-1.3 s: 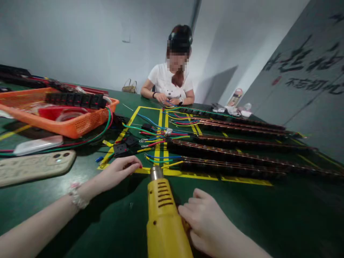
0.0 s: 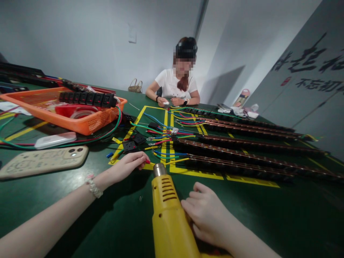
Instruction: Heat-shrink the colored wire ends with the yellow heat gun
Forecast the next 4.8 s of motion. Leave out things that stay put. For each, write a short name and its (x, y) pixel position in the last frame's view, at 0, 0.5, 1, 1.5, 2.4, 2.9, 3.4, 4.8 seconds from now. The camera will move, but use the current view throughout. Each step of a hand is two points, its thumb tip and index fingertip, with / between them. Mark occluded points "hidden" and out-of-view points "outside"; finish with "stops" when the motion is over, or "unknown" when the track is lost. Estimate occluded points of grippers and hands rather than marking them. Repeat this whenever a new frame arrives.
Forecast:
yellow heat gun: (171, 221) (166, 220) (186, 217) (207, 217) (154, 223) (176, 220) (204, 217) (174, 217)
yellow wire with red tip: (169, 163) (167, 164) (165, 165) (167, 164) (166, 164) (158, 166) (167, 164) (157, 164)
left hand: (147, 157)/(148, 163) (147, 157)/(146, 164) (146, 156)/(140, 168) stops
right hand: (188, 215)/(189, 215) (186, 216)/(186, 217) (209, 212)/(205, 220) (223, 204)/(219, 213) (178, 218)/(174, 216) (197, 213)/(194, 217) (221, 203)/(213, 210) (197, 211)/(192, 216)

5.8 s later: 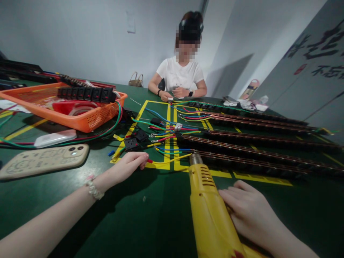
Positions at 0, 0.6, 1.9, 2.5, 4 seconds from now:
yellow heat gun: (210, 213) (191, 219) (160, 223) (207, 218) (156, 229)
right hand: (227, 197)/(221, 205) (210, 205)/(207, 212) (186, 214)/(183, 216) (224, 202)/(216, 207) (183, 216)/(178, 218)

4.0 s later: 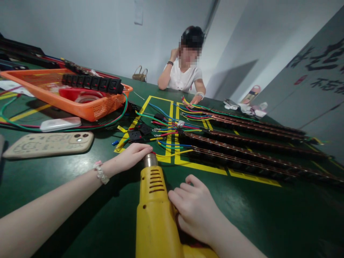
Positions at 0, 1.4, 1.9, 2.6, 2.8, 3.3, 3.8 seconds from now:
yellow heat gun: (156, 214) (200, 208) (166, 213) (176, 210) (189, 208) (205, 206) (179, 211)
left hand: (154, 148)/(148, 158) (155, 148)/(149, 160) (154, 148)/(153, 159) (154, 148)/(154, 157) (154, 148)/(153, 158) (155, 146)/(155, 157) (154, 144)/(157, 155)
right hand: (181, 204)/(177, 205) (218, 194)/(208, 195) (189, 203)/(184, 205) (198, 204)/(190, 205) (212, 199)/(203, 202) (220, 192)/(211, 193) (201, 201)/(195, 205)

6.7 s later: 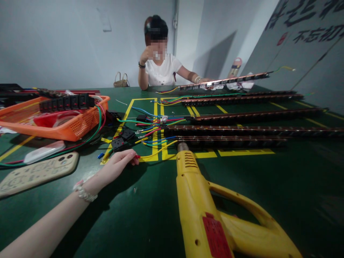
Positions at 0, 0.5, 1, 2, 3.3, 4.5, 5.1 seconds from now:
yellow heat gun: (200, 208) (200, 208) (199, 201) (169, 205) (193, 196) (193, 198) (181, 196)
yellow wire with red tip: (159, 151) (156, 152) (154, 151) (153, 149) stops
left hand: (136, 152)/(138, 161) (136, 152)/(138, 162) (137, 151)/(139, 162) (137, 149)/(143, 155) (141, 151)/(144, 154) (142, 144)/(144, 147) (139, 138)/(143, 144)

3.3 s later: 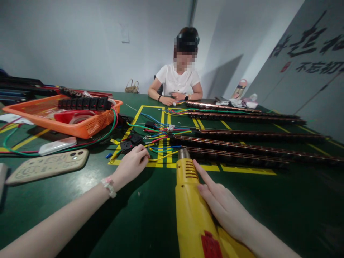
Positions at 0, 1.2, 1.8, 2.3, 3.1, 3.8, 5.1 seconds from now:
yellow heat gun: (195, 208) (194, 210) (183, 206) (158, 210) (187, 205) (193, 205) (172, 208)
left hand: (148, 156)/(149, 160) (150, 149)/(150, 153) (147, 144)/(150, 150) (147, 143)/(149, 152) (153, 149)/(152, 156) (148, 146)/(150, 150) (149, 147)/(152, 150)
right hand: (199, 182)/(196, 163) (195, 183)/(193, 163) (182, 181)/(181, 160) (157, 186)/(158, 161) (190, 180)/(187, 160) (195, 181)/(197, 202) (177, 185)/(181, 202)

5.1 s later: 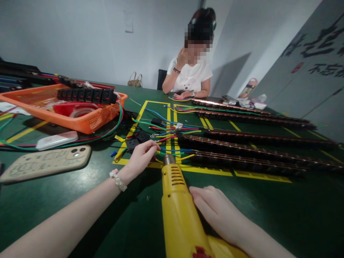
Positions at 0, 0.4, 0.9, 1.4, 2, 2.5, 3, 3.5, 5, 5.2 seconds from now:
yellow heat gun: (181, 214) (201, 214) (202, 215) (178, 212) (184, 212) (205, 209) (195, 212) (177, 216) (196, 215) (196, 215)
left hand: (157, 147)/(160, 150) (155, 142)/(159, 151) (157, 142)/(160, 154) (157, 142)/(158, 150) (140, 136)/(155, 152) (157, 141)/(160, 154) (156, 140)/(159, 155) (158, 142)/(158, 153) (162, 150)/(155, 159) (161, 151)/(155, 159)
right hand: (189, 191)/(193, 209) (218, 207)/(210, 212) (211, 205)/(206, 209) (191, 199)/(187, 200) (196, 200)/(193, 201) (215, 197)/(211, 202) (211, 194)/(198, 187) (192, 203)/(170, 174) (211, 200)/(190, 171) (210, 199)/(190, 171)

